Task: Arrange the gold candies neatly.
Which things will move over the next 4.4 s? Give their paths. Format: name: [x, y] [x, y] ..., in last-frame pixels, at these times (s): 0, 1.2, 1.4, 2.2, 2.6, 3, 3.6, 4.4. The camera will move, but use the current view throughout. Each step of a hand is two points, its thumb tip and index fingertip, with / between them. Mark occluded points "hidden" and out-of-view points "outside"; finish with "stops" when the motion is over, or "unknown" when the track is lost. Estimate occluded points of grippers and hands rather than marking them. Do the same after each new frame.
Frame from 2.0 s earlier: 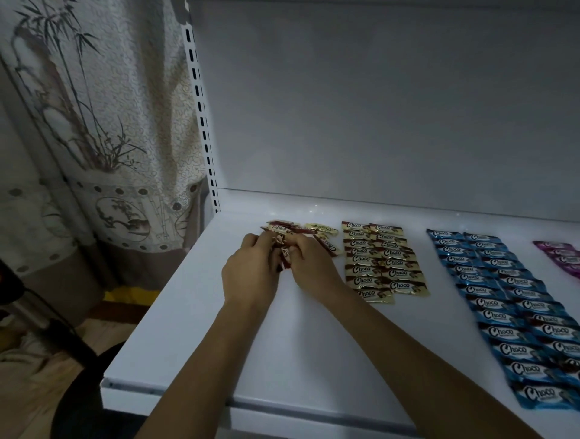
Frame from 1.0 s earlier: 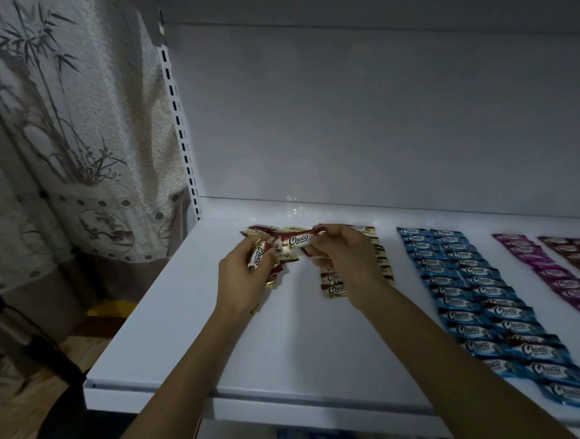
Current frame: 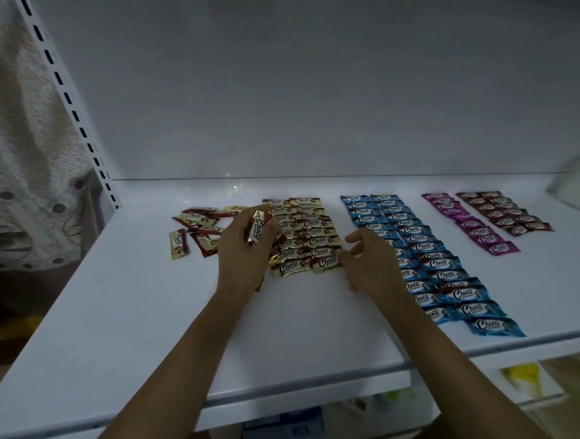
handful of gold candies: [257, 226] [239, 245] [241, 245] [257, 251] [247, 261] [245, 263] [272, 276] [275, 280]
gold Choco candy: hidden [261, 272] [273, 279] [291, 295] [288, 298] hidden hidden [295, 306]
gold Choco candy: hidden hidden hidden hidden hidden [274, 290] [318, 268] [331, 263]
left hand: [272, 215]/[273, 207] [234, 217]/[241, 225] [241, 215]/[246, 223] [257, 220]/[263, 220] [261, 244]/[263, 237] [262, 249]/[260, 246] [294, 270]/[289, 251] [290, 275]/[283, 256]
right hand: [337, 246]/[345, 238] [284, 256]/[271, 254] [293, 267]/[290, 255] [310, 302]/[293, 286] [305, 294]/[291, 272] [276, 286]/[276, 292] [327, 270]/[326, 261] [333, 258]/[350, 250]

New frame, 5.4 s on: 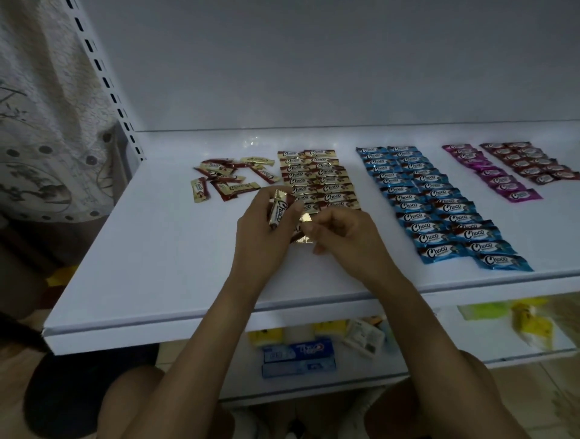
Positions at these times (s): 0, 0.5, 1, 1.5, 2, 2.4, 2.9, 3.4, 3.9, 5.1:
handful of gold candies: [277, 209] [260, 210] [258, 209] [264, 210] [280, 213] [292, 219] [300, 226] [297, 225] [298, 227] [270, 231]
gold Choco candy: [304, 226] [321, 227] [318, 242] [305, 233] [308, 230] [312, 227] stops
gold Choco candy: hidden hidden hidden hidden [308, 226] [350, 215] [348, 225] [347, 230] [338, 228] hidden
left hand: [298, 200]/[294, 192] [278, 196]/[275, 192] [275, 194]/[273, 191] [283, 196]/[281, 193] [302, 203]/[300, 186] [311, 212]/[311, 195] [317, 223]/[318, 205] [315, 220]/[315, 202] [316, 222]/[318, 204] [290, 219]/[298, 223]
right hand: [305, 226]/[308, 232] [338, 210]/[337, 215] [335, 245]/[330, 241] [334, 247]/[317, 240] [311, 223]/[315, 224] [371, 207]/[370, 204] [362, 216]/[364, 210] [365, 216]/[368, 210] [358, 236]/[337, 228] [325, 248]/[320, 238]

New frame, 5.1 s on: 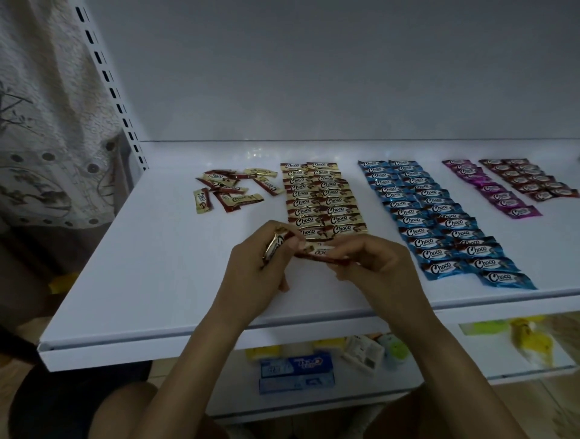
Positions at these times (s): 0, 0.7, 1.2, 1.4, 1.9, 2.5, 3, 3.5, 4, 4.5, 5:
handful of gold candies: [275, 245] [264, 248] [263, 246] [257, 244] [278, 273] hidden hidden hidden hidden hidden hidden
gold Choco candy: [319, 251] [317, 244] [310, 262] [306, 262] [311, 256] [323, 257] [336, 258] [325, 259] hidden hidden hidden
gold Choco candy: hidden hidden hidden hidden hidden [310, 258] [344, 241] [354, 249] [350, 253] [353, 250] [347, 255]
left hand: [295, 234]/[303, 238] [296, 239]/[295, 234] [280, 229]/[292, 239] [274, 221]/[289, 227] [291, 257]/[312, 259] [296, 223]/[327, 215] [321, 238]/[334, 237] [322, 270]/[322, 264] [336, 268]/[331, 247] [352, 273]/[354, 264] [331, 268]/[334, 258]
right hand: [330, 264]/[326, 254] [314, 243]/[320, 238] [310, 256]/[302, 237] [329, 271]/[313, 260] [327, 269]/[310, 249] [326, 257]/[315, 255] [366, 237]/[353, 239] [368, 240]/[372, 230] [376, 240]/[368, 233] [370, 242]/[359, 243] [362, 247]/[346, 245]

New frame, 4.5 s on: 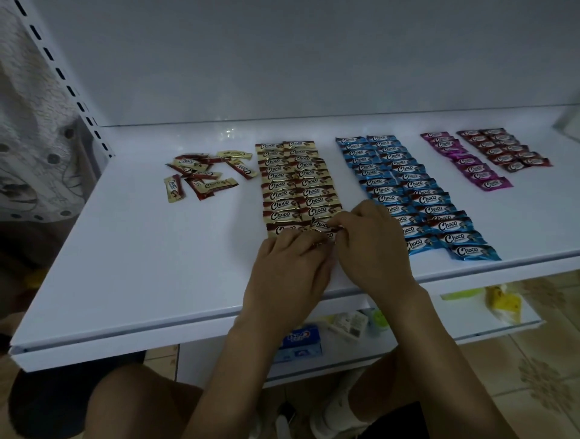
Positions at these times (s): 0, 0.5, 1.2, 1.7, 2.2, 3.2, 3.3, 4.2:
left hand: [325, 256]/[329, 246] [304, 252]/[309, 241] [303, 249]/[298, 231] [300, 248]/[299, 232] [300, 252]/[300, 239] [205, 208]/[158, 153] [205, 208]/[159, 152] [207, 195]/[206, 163]
right hand: [343, 224]/[334, 225] [337, 229]/[321, 227] [337, 241]/[331, 223] [332, 242]/[323, 222] [343, 243]/[333, 227] [195, 149]/[215, 144] [192, 150]/[211, 154] [194, 160]/[208, 152]

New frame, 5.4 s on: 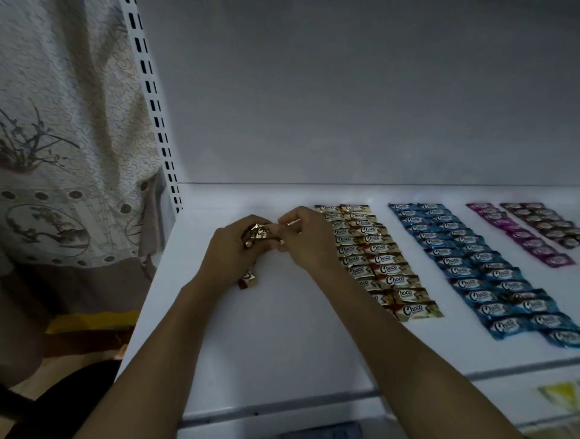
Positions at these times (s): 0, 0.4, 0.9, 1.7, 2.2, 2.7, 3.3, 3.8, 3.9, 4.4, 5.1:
bunch of gold candies: [256, 237] [262, 241] [268, 242] [268, 242] [269, 241] [269, 242] [267, 240] [268, 241] [269, 241] [259, 236] [262, 241]
gold Choco candy: hidden [293, 221] [327, 212] [308, 225] [292, 233] [294, 217] [288, 223] [298, 208] stops
gold Choco candy: hidden hidden hidden hidden hidden hidden hidden hidden hidden [277, 225] [306, 234]
right hand: [270, 223]/[277, 223] [302, 212]/[300, 210] [327, 214]/[306, 213] [309, 202]/[300, 214] [308, 238]/[297, 239] [315, 201]/[300, 199] [300, 230]/[284, 216] [299, 224]/[297, 211] [299, 223]/[292, 209] [284, 221]/[287, 221] [298, 214]/[292, 208]

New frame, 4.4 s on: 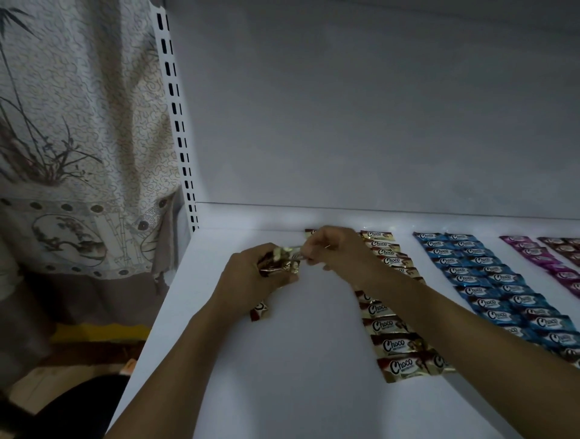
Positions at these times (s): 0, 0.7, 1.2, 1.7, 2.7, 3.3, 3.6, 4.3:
bunch of gold candies: [275, 262] [277, 268] [276, 265] [279, 268] [253, 247] [277, 266] stops
gold Choco candy: [295, 253] [325, 264] [312, 258] [314, 243] [320, 242] stops
gold Choco candy: hidden hidden hidden hidden [280, 272] [318, 257] [313, 257] hidden
left hand: [297, 278]/[290, 264] [297, 277]/[294, 263] [297, 272]/[293, 260] [298, 275]/[295, 262] [272, 245]/[266, 237] [289, 266]/[287, 255] [289, 268]/[286, 257] [290, 263]/[288, 253]
right hand: [302, 248]/[305, 249] [316, 240]/[310, 233] [319, 264]/[312, 251] [303, 259]/[311, 245] [282, 271]/[284, 264] [319, 249]/[318, 249] [312, 269]/[310, 254] [305, 266]/[303, 263]

